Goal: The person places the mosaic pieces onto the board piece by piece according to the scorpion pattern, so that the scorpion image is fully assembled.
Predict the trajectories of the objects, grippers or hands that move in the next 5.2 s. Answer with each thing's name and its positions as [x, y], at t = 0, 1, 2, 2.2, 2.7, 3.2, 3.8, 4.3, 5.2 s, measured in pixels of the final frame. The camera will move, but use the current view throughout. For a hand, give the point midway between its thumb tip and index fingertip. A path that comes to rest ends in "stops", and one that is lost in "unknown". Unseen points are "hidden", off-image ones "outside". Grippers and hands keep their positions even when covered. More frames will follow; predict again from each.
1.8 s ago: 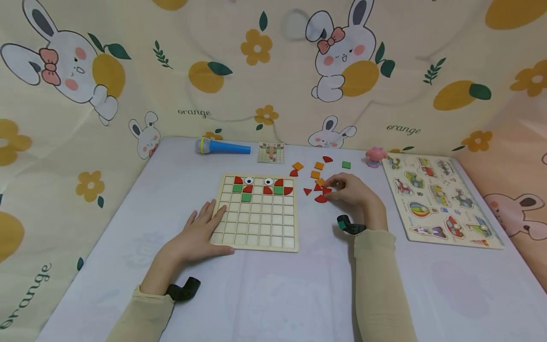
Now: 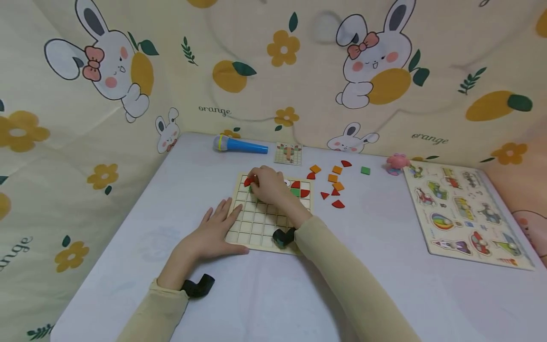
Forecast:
right hand: [254, 182] [249, 184] [247, 186] [249, 187] [256, 178] [340, 180] [347, 193] [343, 200] [343, 197]

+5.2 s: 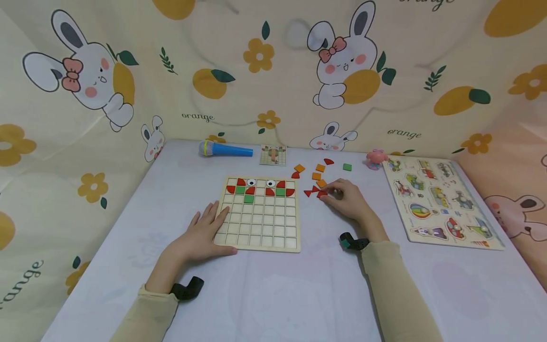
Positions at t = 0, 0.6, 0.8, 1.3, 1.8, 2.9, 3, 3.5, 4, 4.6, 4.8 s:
red quarter-circle mosaic piece: [322, 194] [323, 190] [320, 185] [275, 199] [254, 205] [248, 212] [248, 211] [247, 207] stops
right hand: [326, 194] [326, 190] [321, 187] [279, 200] [256, 207] [249, 213] [250, 213] [252, 209] stops

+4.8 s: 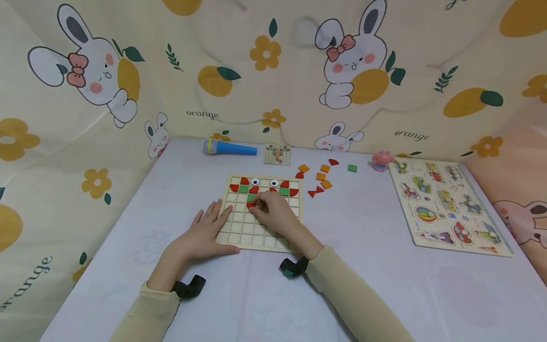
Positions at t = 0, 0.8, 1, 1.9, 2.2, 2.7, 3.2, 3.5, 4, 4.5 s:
orange square mosaic piece: [326, 184] [326, 184] [326, 184] [324, 183] [324, 182] [326, 178] [327, 175] [323, 173] [285, 183] [274, 195]
right hand: [255, 207] [340, 175] [338, 181] [332, 184] [332, 183] [333, 180] [334, 176] [329, 175] [293, 185] [281, 196]

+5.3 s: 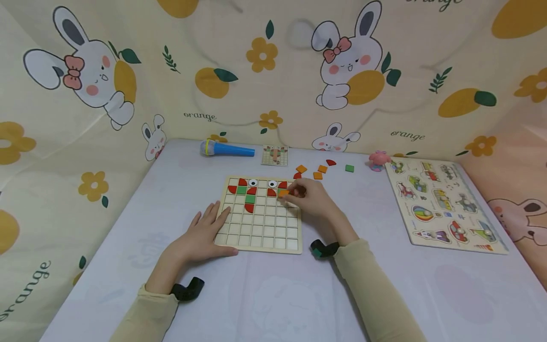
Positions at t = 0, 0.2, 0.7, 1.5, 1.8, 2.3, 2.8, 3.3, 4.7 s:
orange square mosaic piece: [283, 193] [309, 189] [321, 196] [321, 196] [321, 196] [321, 196] [321, 196] [321, 196] hidden
green square mosaic piece: [350, 168] [350, 168] [350, 168] [350, 172] [342, 172] [289, 186] [282, 201] stops
right hand: [292, 195] [315, 189] [348, 178] [359, 173] [350, 172] [298, 188] [290, 202] [290, 203] [295, 196]

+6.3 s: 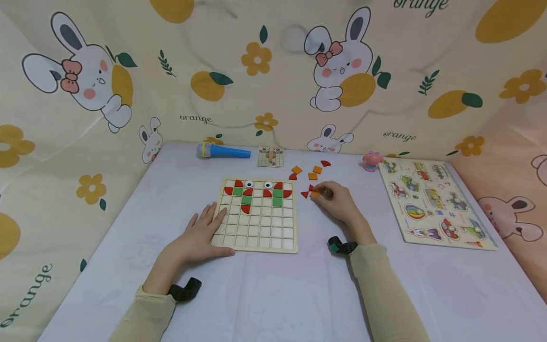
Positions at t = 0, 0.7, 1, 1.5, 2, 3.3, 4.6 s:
orange square mosaic piece: [315, 195] [315, 195] [315, 194] [315, 194] [315, 194] [305, 188] [294, 194]
right hand: [318, 194] [318, 194] [317, 193] [317, 193] [318, 193] [307, 187] [299, 193]

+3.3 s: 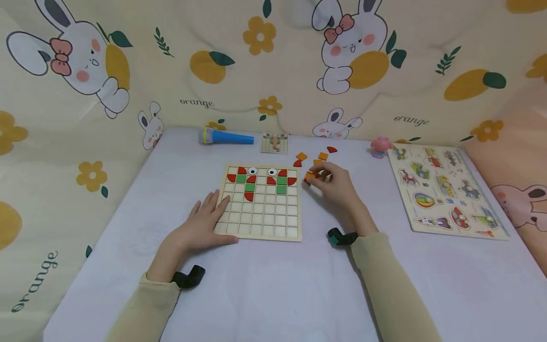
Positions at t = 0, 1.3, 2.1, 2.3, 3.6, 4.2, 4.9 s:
orange square mosaic piece: [310, 177] [299, 183] [319, 194] stops
red triangle mosaic piece: [316, 177] [316, 177] [316, 177] [316, 177] [317, 176] [317, 176] [299, 176]
right hand: [312, 176] [304, 182] [329, 180] [334, 175] [318, 177] [323, 176] [306, 179]

